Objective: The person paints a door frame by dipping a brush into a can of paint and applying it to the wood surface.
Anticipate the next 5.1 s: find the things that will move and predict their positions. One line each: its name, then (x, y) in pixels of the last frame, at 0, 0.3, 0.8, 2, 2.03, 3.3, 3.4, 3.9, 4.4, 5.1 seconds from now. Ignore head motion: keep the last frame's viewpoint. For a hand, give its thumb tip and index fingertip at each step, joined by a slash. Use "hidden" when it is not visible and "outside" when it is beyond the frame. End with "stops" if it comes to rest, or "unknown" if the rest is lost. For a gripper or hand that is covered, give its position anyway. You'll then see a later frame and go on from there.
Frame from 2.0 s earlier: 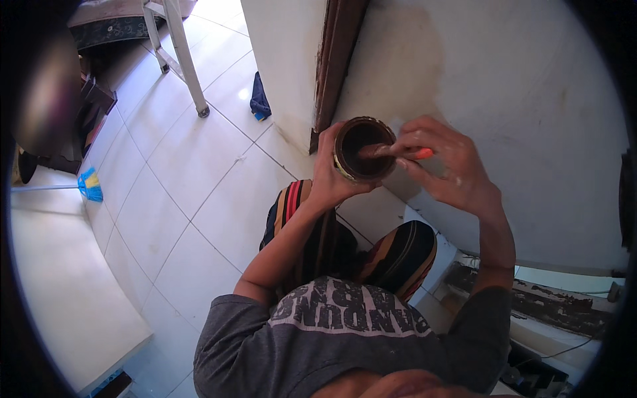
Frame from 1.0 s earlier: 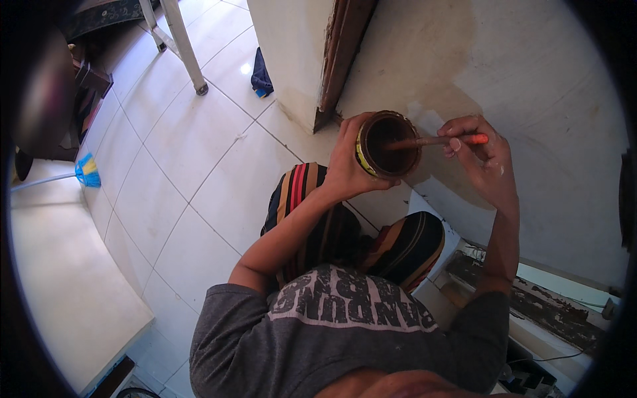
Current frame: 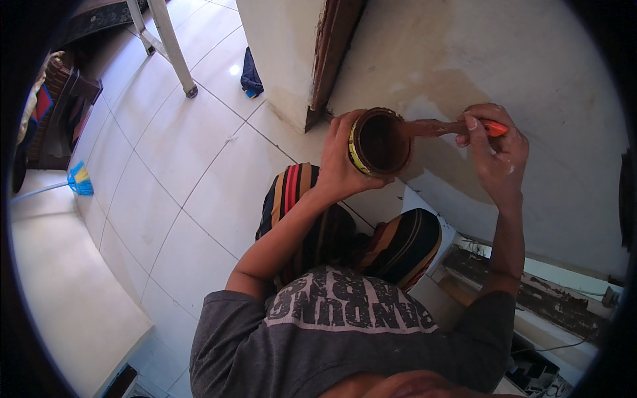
paint can with yellow label: (380, 143) (379, 141) (378, 150) (393, 184) (394, 187) (392, 197) (391, 196) (393, 197) (391, 199) (388, 197)
paintbrush with orange-tipped handle: (450, 127) (451, 139) (445, 159) (424, 92) (411, 92) (338, 116) (339, 113) (336, 119) (339, 114) (361, 97)
left hand: (388, 179)/(367, 111) (387, 178)/(366, 110) (387, 189)/(360, 114) (391, 224)/(383, 139) (392, 229)/(386, 143) (387, 236)/(384, 146) (387, 236)/(383, 145) (384, 240)/(383, 144) (384, 242)/(382, 146) (382, 238)/(379, 148)
right hand: (469, 119)/(464, 115) (471, 145)/(470, 137) (470, 181)/(469, 173) (453, 102)/(460, 90) (435, 102)/(441, 90) (347, 126)/(343, 115) (346, 123)/(342, 113) (344, 128)/(341, 117) (347, 124)/(344, 114) (366, 107)/(366, 98)

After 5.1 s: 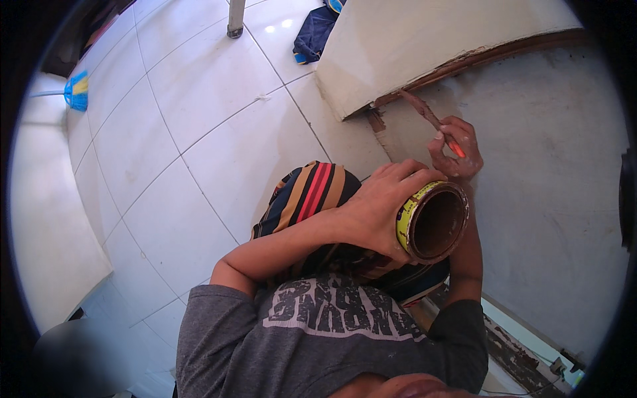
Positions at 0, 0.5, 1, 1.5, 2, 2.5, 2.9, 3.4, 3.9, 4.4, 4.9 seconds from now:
paintbrush with orange-tipped handle: (433, 121) (436, 122) (410, 130) (414, 132) (437, 133) (433, 135) (437, 134) (432, 133) (417, 135) (423, 138) (415, 132)
left hand: (413, 252)/(443, 179) (411, 254)/(444, 180) (406, 260)/(441, 179) stops
right hand: (432, 131)/(438, 125) (437, 131)/(446, 126) (409, 136)/(419, 133) (415, 141)/(423, 138) (437, 142)/(451, 139) (433, 144)/(444, 142) (434, 144)/(445, 143) (427, 140)/(435, 141) (414, 142)/(425, 142) (422, 145)/(434, 146) (415, 140)/(424, 140)

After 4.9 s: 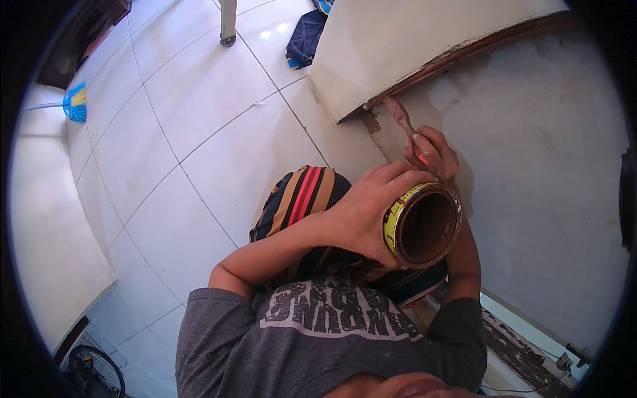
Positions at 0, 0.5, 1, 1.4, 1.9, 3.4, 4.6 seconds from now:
paint can with yellow label: (423, 225) (424, 225) (423, 226) (421, 223) (421, 223) (415, 211) (411, 192)
paintbrush with orange-tipped handle: (407, 128) (414, 123) (421, 124) (470, 130) (463, 122) (500, 114) (529, 118)
left hand: (401, 257)/(432, 178) (401, 256)/(434, 179) (400, 256)/(433, 180) (403, 256)/(431, 179) (404, 255)/(431, 179) (396, 249)/(425, 174) (399, 232)/(416, 153)
right hand: (408, 137)/(417, 136) (414, 135)/(422, 133) (420, 133)/(429, 132) (463, 145)/(483, 148) (458, 135)/(473, 137) (492, 121)/(512, 132) (509, 129)/(534, 152)

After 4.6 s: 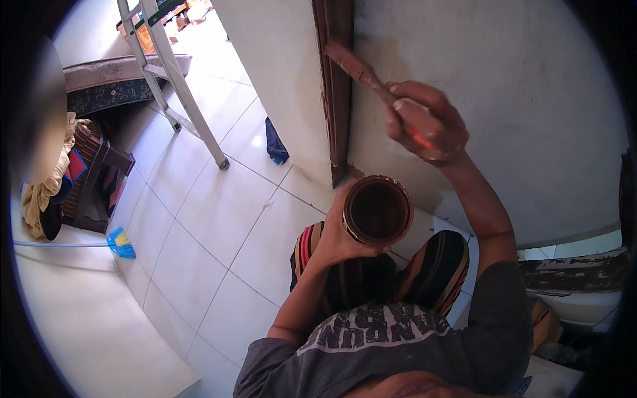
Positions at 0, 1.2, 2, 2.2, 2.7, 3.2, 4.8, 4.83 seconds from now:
paintbrush with orange-tipped handle: (379, 90) (394, 69) (397, 31) (399, 33) (404, 37) (403, 65) (373, 139) (375, 141)
right hand: (381, 111)/(398, 108) (400, 69)/(414, 62) (395, 28)/(405, 17) outside (407, 26)/(417, 26) (409, 57)/(417, 57) (375, 143)/(382, 138) (374, 142)/(382, 137)

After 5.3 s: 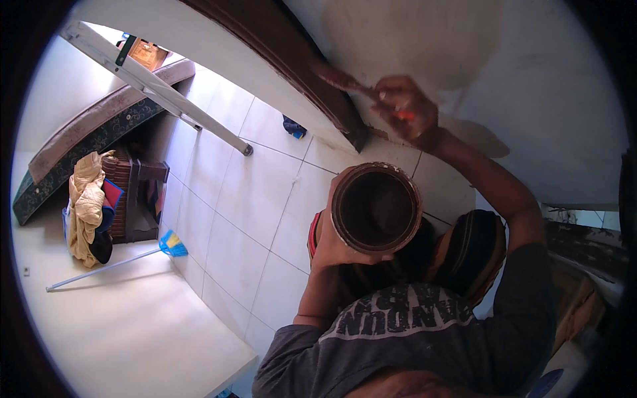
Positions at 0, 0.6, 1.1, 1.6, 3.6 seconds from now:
paintbrush with orange-tipped handle: (366, 93) (365, 111) (377, 129) (367, 132) (367, 138)
right hand: (369, 111)/(384, 100) (364, 120)/(371, 110) (378, 135)/(383, 126) (370, 138)/(377, 130) (368, 143)/(379, 141)

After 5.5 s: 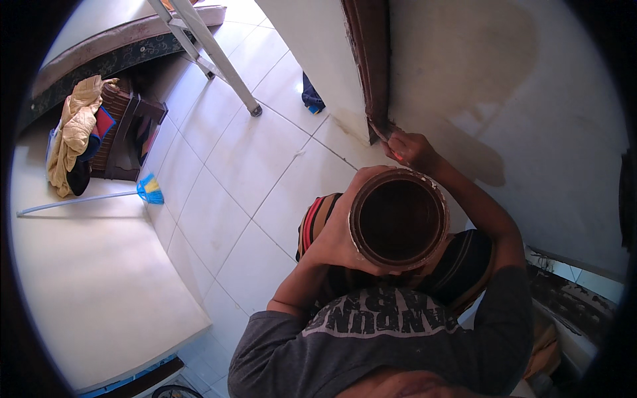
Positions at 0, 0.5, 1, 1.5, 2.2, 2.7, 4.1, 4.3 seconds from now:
paint can with yellow label: hidden hidden (398, 213) (396, 206) (395, 204) (390, 207) (405, 175) (408, 173)
paintbrush with orange-tipped handle: (384, 139) (389, 131) (387, 129) (418, 80) (402, 132) (409, 132) (521, 127) (488, 200)
right hand: (385, 146)/(396, 147) (390, 138)/(402, 141) (386, 133)/(402, 137) (415, 107)/(446, 119) (408, 147)/(407, 141) (417, 147)/(417, 143) (528, 135)/(557, 136) (494, 210)/(508, 195)

